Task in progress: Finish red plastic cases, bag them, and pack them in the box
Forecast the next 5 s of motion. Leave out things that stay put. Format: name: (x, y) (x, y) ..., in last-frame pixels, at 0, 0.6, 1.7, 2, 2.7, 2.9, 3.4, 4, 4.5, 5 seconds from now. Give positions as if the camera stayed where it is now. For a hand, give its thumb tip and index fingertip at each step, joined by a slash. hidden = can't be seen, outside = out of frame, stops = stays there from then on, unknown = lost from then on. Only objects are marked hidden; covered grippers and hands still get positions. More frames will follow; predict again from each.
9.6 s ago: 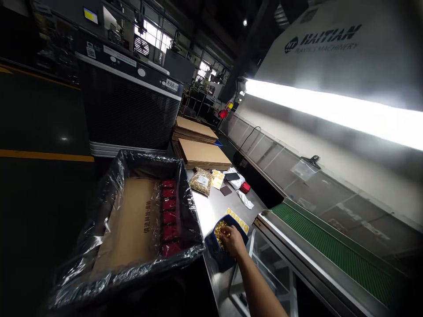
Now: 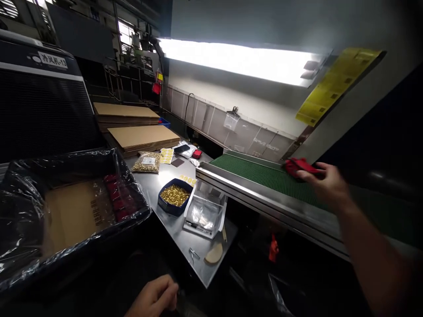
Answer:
red plastic case with black rim: (301, 168) (164, 253) (168, 270) (169, 271) (169, 270) (169, 268) (165, 273) (169, 263) (167, 273) (162, 268)
beige half-moon scraper: (214, 254) (214, 252) (184, 283) (191, 270) (185, 272) (209, 257) (217, 256) (210, 250) stops
right hand: (298, 176)/(317, 169) (220, 243)/(227, 244) (178, 271)/(178, 262) (177, 271)/(176, 264) (180, 264)/(180, 260) (196, 252)/(198, 251) (214, 252)/(225, 254) (176, 270)/(182, 249) (193, 254)/(185, 253) (195, 258)/(202, 250)

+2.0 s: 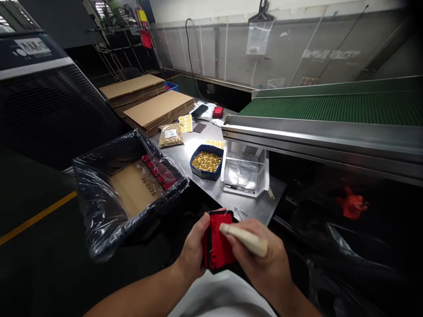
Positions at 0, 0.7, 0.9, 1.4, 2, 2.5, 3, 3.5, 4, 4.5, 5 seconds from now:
red plastic case with black rim: (220, 240) (219, 236) (219, 236) (216, 243) (218, 237) (219, 248) (211, 239) (205, 237) (212, 252) (210, 255) (207, 257)
beige half-moon scraper: (245, 239) (237, 240) (263, 222) (265, 213) (259, 211) stops
metal nail clipper: (241, 212) (241, 212) (241, 212) (241, 212) (241, 212) (241, 212) (240, 213) (238, 214) (251, 218) (242, 237) (238, 239)
left hand: (208, 214)/(223, 215) (208, 210)/(229, 216) (206, 207)/(228, 212) (200, 214)/(225, 213) (225, 286)/(227, 215) (229, 301)/(227, 221) (199, 246)/(214, 209) (204, 265)/(212, 210) (214, 273)/(219, 223) (205, 268)/(220, 227) (201, 272)/(218, 229)
right hand: (230, 243)/(226, 236) (231, 235)/(229, 230) (246, 220)/(247, 217) (261, 210)/(273, 210) (228, 244)/(229, 219) (244, 224)/(234, 223) (242, 217)/(247, 209) (238, 215)/(240, 213) (249, 221)/(251, 204) (244, 243)/(241, 230) (239, 244)/(237, 233)

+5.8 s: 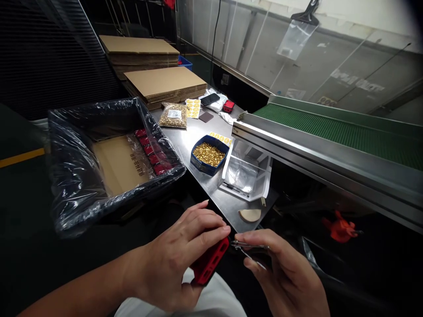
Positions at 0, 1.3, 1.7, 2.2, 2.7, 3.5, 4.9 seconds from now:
red plastic case with black rim: (210, 261) (181, 256) (182, 259) (171, 267) (177, 260) (196, 269) (203, 287)
metal nail clipper: (247, 247) (247, 230) (263, 231) (253, 243) (253, 243) (202, 239) (210, 250)
left hand: (195, 276)/(230, 233) (190, 255)/(192, 231) (191, 251)/(191, 229) (180, 233)/(176, 239) (185, 219)/(199, 235) (189, 212)/(214, 227) (203, 218)/(223, 248)
right hand: (250, 262)/(248, 243) (247, 233)/(250, 231) (261, 238)/(265, 233) (253, 244)/(256, 242) (253, 246)/(258, 240) (205, 251)/(202, 242) (217, 255)/(208, 240)

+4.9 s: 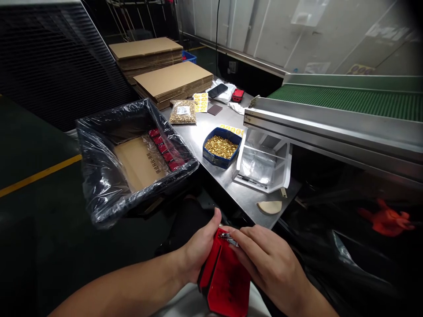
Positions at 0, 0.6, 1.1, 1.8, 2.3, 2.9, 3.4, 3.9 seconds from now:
red plastic case with black rim: (226, 276) (225, 252) (245, 243) (245, 246) (244, 248) (254, 238) (249, 261) (227, 236)
metal nail clipper: (230, 240) (230, 277) (265, 219) (262, 216) (251, 211) (282, 217) (257, 228) (258, 217)
left hand: (220, 209)/(244, 239) (211, 206)/(241, 228) (227, 229)/(229, 208) (239, 246)/(238, 217) (251, 267)/(237, 238) (242, 244)/(236, 221) (261, 259)/(254, 239) (218, 211)/(241, 217)
right hand: (238, 246)/(227, 230) (240, 286)/(237, 267) (273, 221)/(258, 222) (270, 217)/(257, 222) (261, 210)/(250, 221) (292, 220)/(272, 227) (263, 238)/(255, 239) (257, 218)/(260, 215)

